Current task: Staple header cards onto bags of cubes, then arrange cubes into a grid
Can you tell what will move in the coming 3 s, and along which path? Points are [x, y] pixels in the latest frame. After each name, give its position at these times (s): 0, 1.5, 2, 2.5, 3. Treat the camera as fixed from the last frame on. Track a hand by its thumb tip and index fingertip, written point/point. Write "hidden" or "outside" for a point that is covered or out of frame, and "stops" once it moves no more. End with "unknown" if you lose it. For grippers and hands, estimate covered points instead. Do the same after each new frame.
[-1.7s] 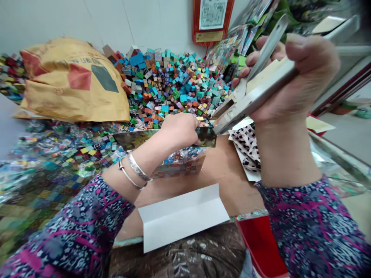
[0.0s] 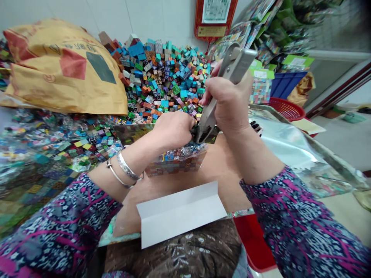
silver plier stapler: [220, 94] [228, 171] [225, 174] [213, 179] [213, 179]
yellow backing paper strip: [99, 209] [99, 209] [100, 209] [100, 215] [71, 242]
left hand: [191, 137]/[188, 134] [209, 178]/[219, 171] [98, 227]/[99, 219] [80, 236]/[88, 232] [75, 234]/[69, 241]
right hand: [204, 81]/[216, 77] [209, 156]/[227, 144] [211, 158]/[224, 153] [218, 165]/[220, 160] [173, 200]/[169, 196]

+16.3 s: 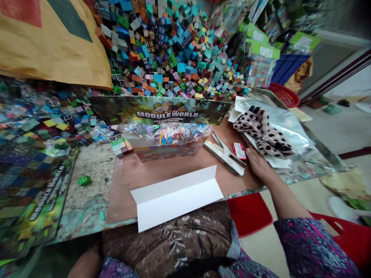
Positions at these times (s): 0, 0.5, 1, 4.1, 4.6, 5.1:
black-checked pale cloth: [262, 131] [262, 131] [262, 131] [254, 135] [253, 134] [254, 142]
right hand: [247, 149]/[246, 144] [245, 144]/[243, 141] [236, 141]/[232, 137] [233, 141]/[235, 145] [221, 139]/[223, 134] [231, 134]/[234, 138]

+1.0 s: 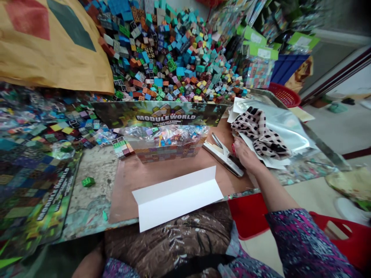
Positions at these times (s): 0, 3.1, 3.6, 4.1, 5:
black-checked pale cloth: [260, 133] [253, 135] [252, 134] [252, 142] [260, 141]
strip of yellow and white labels: hidden hidden hidden [226, 138] [205, 184]
right hand: [235, 142]/[231, 137] [233, 142]/[234, 145] [221, 140]/[223, 135] [229, 134]/[232, 139] [215, 177]/[213, 181]

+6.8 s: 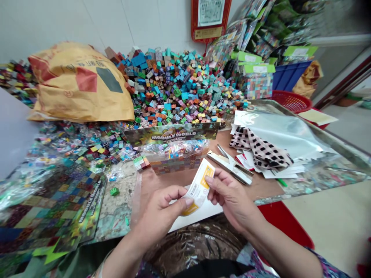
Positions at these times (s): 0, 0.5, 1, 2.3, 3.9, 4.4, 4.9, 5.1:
strip of yellow and white labels: [198, 188] [193, 197] [199, 212] [194, 210] hidden [128, 183] stops
yellow and white barcode sticker: hidden hidden hidden hidden [197, 191] [194, 194] [182, 192] [186, 202]
left hand: [196, 200]/[193, 207] [196, 207]/[200, 218] [194, 209]/[196, 217] [192, 204]/[195, 212] unknown
right hand: [208, 178]/[208, 173] [202, 209]/[195, 203] [205, 214]/[197, 213] [199, 205]/[194, 213] [209, 188]/[206, 191] [204, 189]/[202, 193] [205, 197]/[196, 196] [208, 205]/[198, 207]

